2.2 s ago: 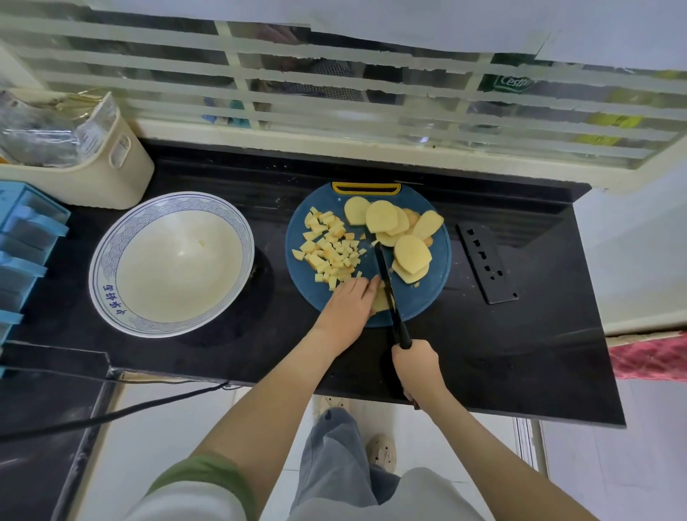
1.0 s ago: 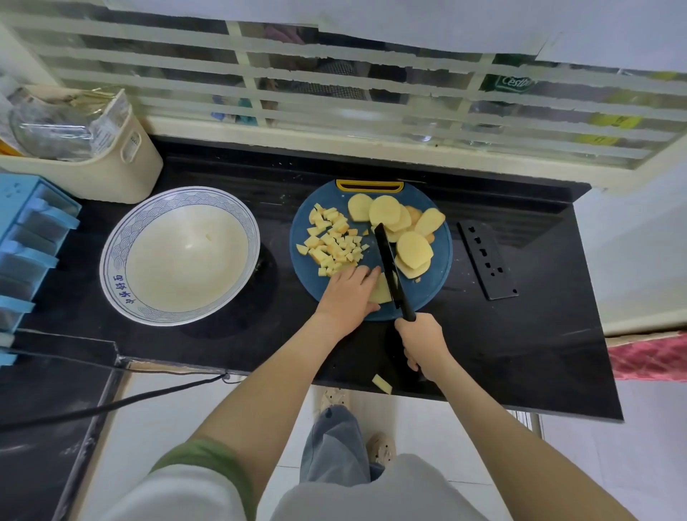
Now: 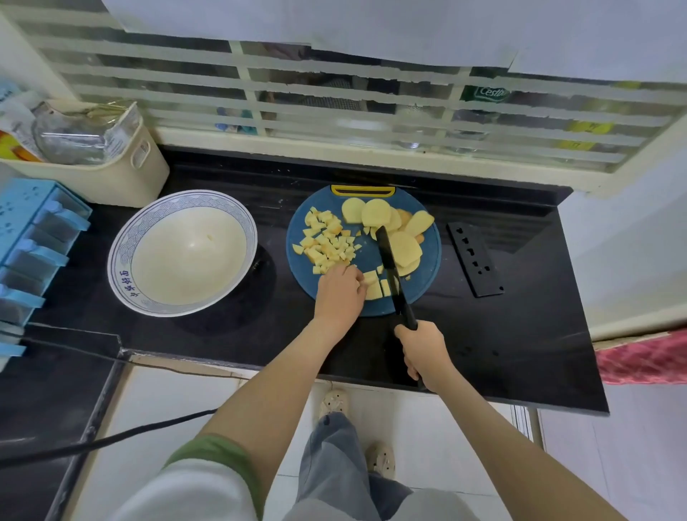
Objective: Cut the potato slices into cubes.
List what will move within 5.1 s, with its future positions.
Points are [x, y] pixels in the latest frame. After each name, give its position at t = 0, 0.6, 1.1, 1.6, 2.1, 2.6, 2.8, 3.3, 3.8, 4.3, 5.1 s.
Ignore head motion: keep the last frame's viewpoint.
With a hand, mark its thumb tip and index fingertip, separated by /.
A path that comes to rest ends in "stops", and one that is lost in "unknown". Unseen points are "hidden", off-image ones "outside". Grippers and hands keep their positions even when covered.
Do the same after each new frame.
black kitchen knife: [396, 290] [382, 288] [381, 291] [387, 280] [380, 289] [375, 292] [375, 293] [381, 276] [368, 291] [370, 285] [370, 267]
left hand: [364, 278]/[359, 274] [357, 279]/[356, 283] [356, 282]/[357, 286] [367, 294]/[355, 269] [364, 294]/[357, 269] [365, 291]/[359, 273] [364, 293]/[359, 274] [366, 293]/[360, 269] [355, 281]/[357, 276] [356, 283]/[359, 282] [366, 253]/[370, 255]
right hand: [397, 330]/[399, 338] [383, 326]/[383, 333] [384, 330]/[385, 335] [387, 322]/[388, 327] [382, 329]/[381, 335] [378, 332]/[380, 336] [377, 334]/[380, 338] [381, 318]/[383, 321] [370, 331]/[369, 337] [371, 329]/[370, 332] [393, 282]/[401, 287]

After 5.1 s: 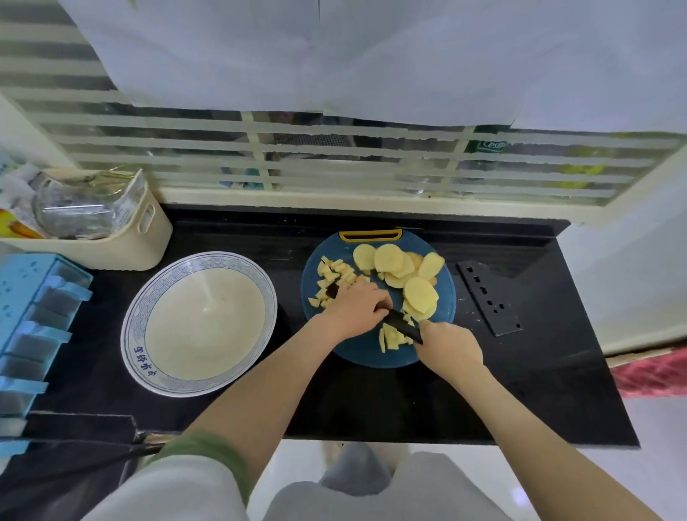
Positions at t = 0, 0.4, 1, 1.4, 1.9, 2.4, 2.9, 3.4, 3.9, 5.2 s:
black kitchen knife: [391, 318] [405, 321] [412, 302] [412, 296] [409, 296] [400, 296] [403, 293] [414, 290] [419, 293] [418, 286]
stack of potato strips: [394, 335] [394, 335] [394, 335] [394, 335] [399, 329] [399, 329] [399, 330] [403, 329] [402, 327] [362, 310]
left hand: [388, 306]/[390, 306] [404, 298]/[407, 290] [349, 268]/[340, 266] [397, 312]/[381, 295] [392, 323]/[376, 318] [387, 314]/[377, 310] [374, 309]/[368, 295] [403, 320]/[394, 302] [401, 316]/[391, 314] [384, 326]/[376, 307]
right hand: [417, 333]/[424, 336] [432, 332]/[439, 330] [445, 321]/[455, 326] [439, 324]/[448, 334] [431, 326]/[437, 337] [418, 324]/[425, 334] [419, 321]/[424, 332] [428, 319]/[433, 333] [433, 320]/[437, 336] [425, 315]/[431, 331]

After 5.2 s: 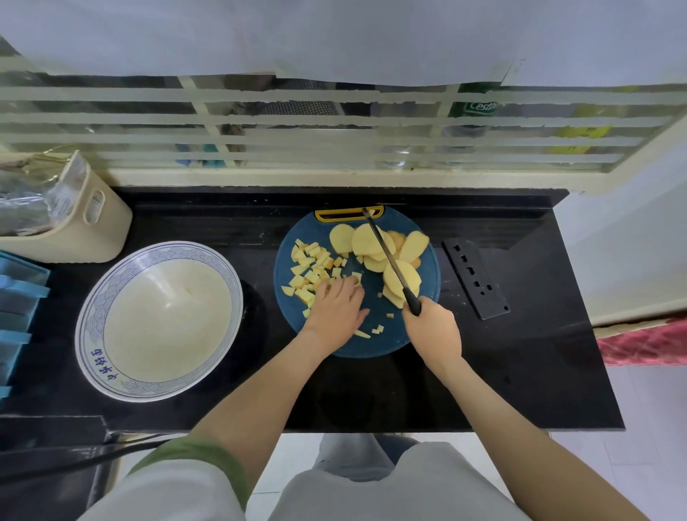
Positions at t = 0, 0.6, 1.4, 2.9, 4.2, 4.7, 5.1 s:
black kitchen knife: [397, 271] [395, 275] [410, 264] [382, 301] [450, 280] [444, 286] [453, 284]
stack of potato slices: [401, 281] [401, 281] [401, 281] [401, 281] [401, 287] [393, 268] [403, 288]
left hand: [363, 313]/[355, 293] [356, 304]/[353, 287] [357, 315]/[361, 298] [311, 254]/[319, 258] [409, 302]/[392, 266] [389, 267]/[376, 274] [413, 274]/[394, 266]
right hand: [405, 302]/[410, 319] [404, 305]/[408, 321] [414, 295]/[421, 314] [412, 317]/[424, 314] [462, 316]/[464, 326] [454, 321]/[457, 331] [458, 319]/[458, 332]

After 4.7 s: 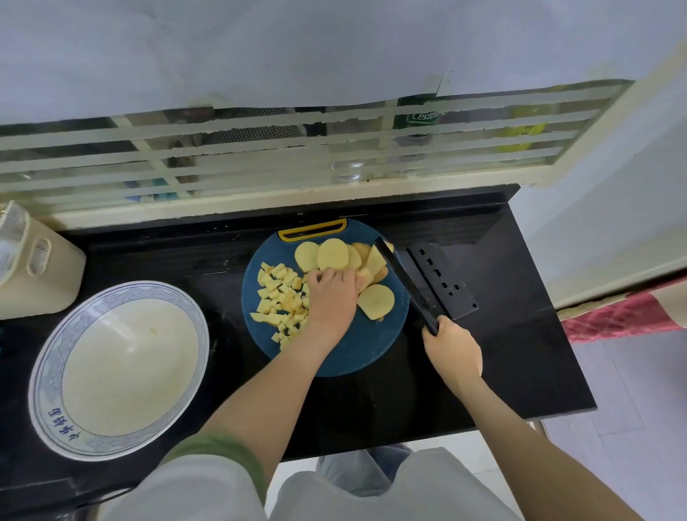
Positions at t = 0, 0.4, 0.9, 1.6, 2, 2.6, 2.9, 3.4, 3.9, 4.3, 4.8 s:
black kitchen knife: [412, 292] [420, 289] [425, 292] [389, 296] [407, 292] [413, 284] [410, 285] [377, 324] [372, 344] stops
stack of potato slices: [361, 281] [373, 299] [378, 302] [358, 350] [368, 315] [378, 293] [376, 292] [352, 342] [354, 345] [358, 338] [357, 338]
left hand: [356, 280]/[345, 289] [381, 284]/[363, 278] [388, 313]/[371, 282] [374, 367]/[354, 334] [385, 330]/[361, 297] [388, 301]/[368, 275] [388, 300]/[367, 273] [366, 356]/[340, 319] [356, 352]/[340, 318] [363, 346]/[348, 311] [363, 346]/[347, 311]
right hand: [426, 326]/[430, 335] [429, 323]/[431, 337] [433, 325]/[433, 336] [390, 323]/[396, 342] [403, 320]/[405, 342] [405, 314]/[408, 334] [405, 314]/[410, 334] [381, 362]/[382, 375] [374, 385]/[377, 395] [380, 379]/[380, 388] [382, 384]/[381, 392]

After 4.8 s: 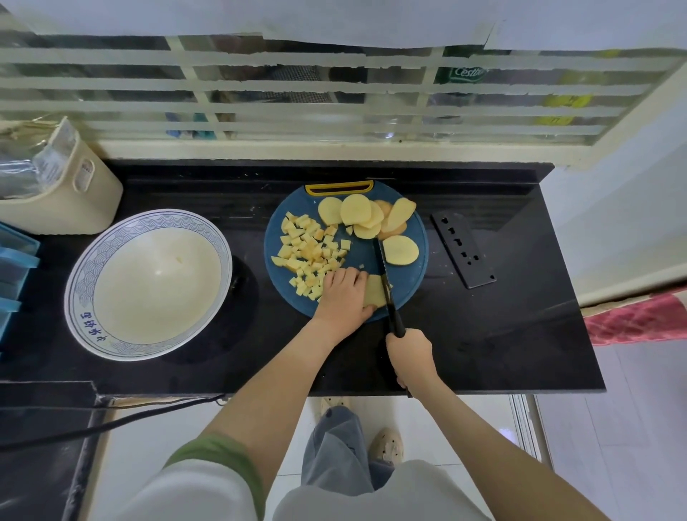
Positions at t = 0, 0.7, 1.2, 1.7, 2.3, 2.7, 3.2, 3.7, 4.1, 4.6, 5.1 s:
black kitchen knife: [388, 295] [386, 297] [385, 296] [380, 295] [380, 292] [377, 296] stops
left hand: [376, 300]/[365, 266] [369, 300]/[358, 271] [370, 300]/[359, 270] [366, 298]/[356, 271] [367, 298]/[355, 272] [362, 298]/[355, 273] [362, 297]/[355, 272] [360, 298]/[353, 274] [352, 284]/[346, 284] [350, 281]/[347, 286] [351, 279]/[352, 286]
right hand: [391, 338]/[389, 345] [387, 339]/[386, 346] [387, 338]/[387, 343] [381, 336]/[381, 343] [379, 333]/[377, 342] [378, 337]/[377, 344] [378, 337]/[381, 342] [374, 335]/[373, 343] [375, 337]/[379, 342] [377, 338]/[375, 347] [376, 334]/[376, 341]

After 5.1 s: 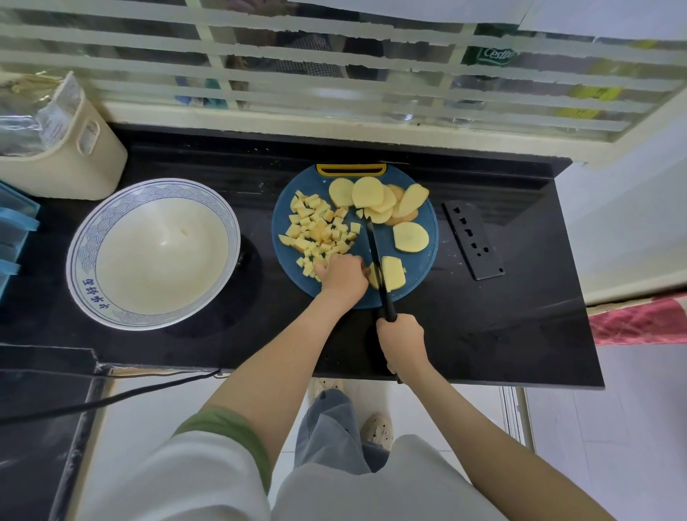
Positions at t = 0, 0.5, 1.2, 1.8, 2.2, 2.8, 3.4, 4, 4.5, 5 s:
black kitchen knife: [381, 280] [384, 280] [394, 278] [385, 282] [378, 286] [392, 280] [439, 278] [417, 269] [401, 277] [397, 280]
stack of potato slices: [386, 274] [386, 271] [395, 271] [395, 271] [395, 271] [395, 271] [397, 263] [392, 274] [383, 273] [374, 279]
left hand: [359, 263]/[359, 271] [360, 262]/[358, 267] [372, 275]/[361, 289] [393, 247]/[395, 244] [388, 269]/[385, 259] [405, 216]/[407, 217] [420, 270]/[370, 249] [392, 290]/[394, 242] [385, 288]/[376, 246] [375, 294]/[365, 254]
right hand: [381, 320]/[382, 326] [379, 323]/[381, 329] [380, 324]/[386, 328] [391, 315]/[392, 324] [395, 319]/[399, 326] [409, 317]/[411, 328] [438, 315]/[436, 328] [419, 308]/[417, 319] [400, 316]/[400, 326] [395, 319]/[395, 329]

